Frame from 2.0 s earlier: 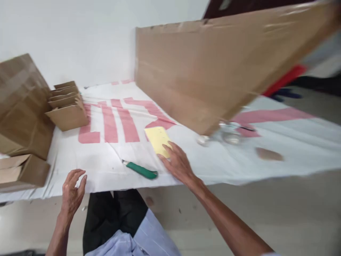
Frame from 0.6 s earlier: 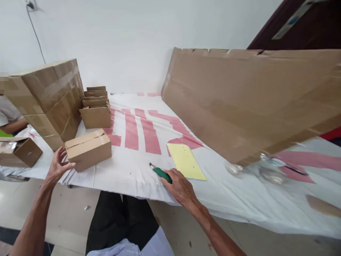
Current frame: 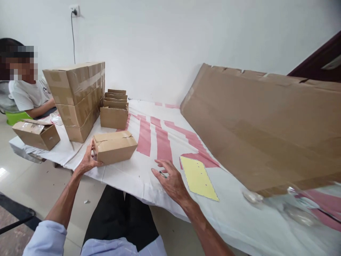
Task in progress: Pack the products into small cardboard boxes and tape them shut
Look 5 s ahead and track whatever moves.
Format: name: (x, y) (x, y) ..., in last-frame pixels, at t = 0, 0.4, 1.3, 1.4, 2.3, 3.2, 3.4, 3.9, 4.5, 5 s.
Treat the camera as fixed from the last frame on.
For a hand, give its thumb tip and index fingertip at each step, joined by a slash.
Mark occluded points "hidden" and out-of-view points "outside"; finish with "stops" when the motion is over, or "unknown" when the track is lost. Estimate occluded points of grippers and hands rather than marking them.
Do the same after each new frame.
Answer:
small brown cardboard box: (115, 147) (131, 158) (102, 164) (107, 166) (122, 170) (125, 175) (127, 176) (133, 177) (137, 177) (129, 179)
green utility knife: (163, 174) (163, 174) (163, 174) (163, 174) (163, 174) (163, 174) (163, 174) hidden hidden (176, 186)
left hand: (105, 163)/(94, 138) (121, 180)/(110, 150) (89, 178)/(90, 168) unknown
right hand: (153, 168)/(153, 161) (149, 167)/(149, 157) (100, 215)/(101, 192) (107, 211)/(109, 189) (154, 187)/(153, 176) (157, 192)/(154, 182) (157, 190)/(156, 179) (158, 180)/(158, 173) (162, 180)/(159, 175) (162, 188)/(163, 182)

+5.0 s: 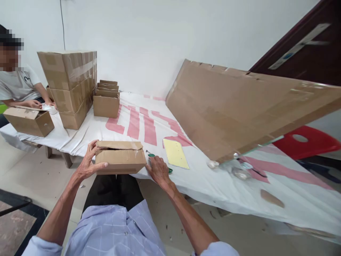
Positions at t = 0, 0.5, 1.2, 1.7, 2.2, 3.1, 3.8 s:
green utility knife: (159, 162) (160, 152) (149, 147) (157, 151) (161, 147) hidden hidden
left hand: (108, 164)/(107, 150) (107, 162)/(107, 148) (108, 160)/(107, 147) (109, 159)/(107, 146) (108, 157)/(106, 141) (109, 160)/(103, 133) (110, 157)/(109, 144)
right hand: (148, 164)/(149, 160) (161, 154)/(157, 153) (146, 147)/(151, 150) (155, 147)/(155, 152) (159, 146)/(162, 150) (137, 150)/(134, 149) (138, 146)/(136, 148)

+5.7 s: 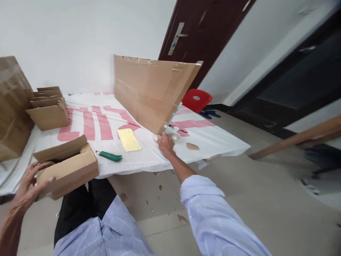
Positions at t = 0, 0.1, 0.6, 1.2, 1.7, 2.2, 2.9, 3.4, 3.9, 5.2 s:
small brown cardboard box: (68, 168) (67, 169) (60, 174) (44, 186) (51, 197) (56, 197) (50, 182) (34, 170) (5, 174) (5, 174)
green product can: hidden hidden hidden (63, 186) (63, 186) (66, 187) (43, 152) (56, 155) (64, 164) (88, 189)
left hand: (51, 174)/(49, 165) (52, 177)/(48, 162) (43, 181)/(41, 158) (42, 193)/(44, 162) (52, 195)/(46, 162) (42, 221)/(44, 167) (53, 177)/(45, 145) (45, 157)/(40, 145) (74, 175)/(60, 141) (95, 198)/(84, 159)
right hand: (159, 137)/(159, 135) (155, 138)/(155, 138) (142, 138)/(144, 135) (80, 194)/(76, 189) (76, 197)/(72, 190) (81, 193)/(70, 176) (56, 164)/(53, 130) (71, 151)/(67, 136) (79, 159)/(72, 148) (101, 186)/(99, 165)

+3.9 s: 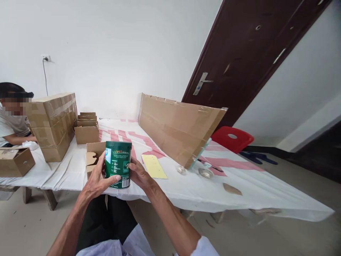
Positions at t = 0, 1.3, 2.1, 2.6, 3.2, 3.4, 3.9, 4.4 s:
green product can: (118, 164) (133, 188) (114, 187) (112, 185) (110, 181) (108, 181) (107, 182) (100, 184)
left hand: (120, 176)/(109, 149) (134, 200)/(122, 169) (115, 193)/(109, 168) (109, 191)/(105, 170) (103, 184)/(104, 169) (100, 184)/(104, 172) (98, 183)/(102, 172) (88, 180)/(94, 175)
right hand: (127, 164)/(117, 156) (140, 191)/(135, 176) (123, 185)/(120, 172) unknown

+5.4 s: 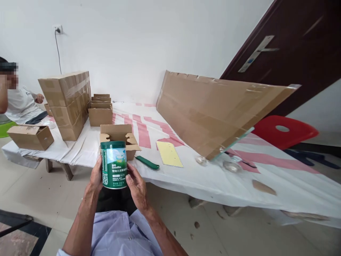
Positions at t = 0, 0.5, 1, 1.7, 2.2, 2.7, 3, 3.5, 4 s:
green product can: (114, 165) (122, 160) (123, 159) (124, 158) (121, 160) (118, 161) (117, 162) (117, 163) (119, 162)
left hand: (102, 154)/(112, 154) (110, 149)/(120, 149) (112, 148)/(124, 150) (113, 146)/(123, 148) (111, 147)/(119, 144) (107, 149)/(115, 150) (106, 150)/(117, 152) (107, 149)/(118, 152) (109, 149)/(120, 151)
right hand: (126, 174)/(123, 163) (133, 172)/(130, 160) (136, 172)/(132, 160) (135, 172)/(131, 161) (131, 174)/(129, 162) (128, 176)/(126, 164) (127, 176)/(125, 165) (126, 177)/(126, 165) (127, 177)/(128, 165)

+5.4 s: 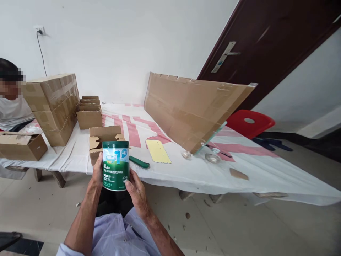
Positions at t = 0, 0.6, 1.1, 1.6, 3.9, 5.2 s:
small brown cardboard box: (105, 137) (105, 137) (105, 137) (105, 137) (110, 140) (91, 118)
green product can: (116, 166) (115, 163) (116, 135) (110, 134) (92, 117) (91, 107)
left hand: (104, 151)/(112, 153) (103, 145)/(112, 145) (104, 119)/(112, 118) (103, 121)/(108, 122) (94, 118)/(93, 118) (90, 123)/(91, 120)
right hand: (125, 180)/(122, 165) (126, 177)/(122, 163) (128, 150)/(122, 139) (119, 143)/(114, 138) (117, 156)/(114, 144) (117, 160)/(114, 153)

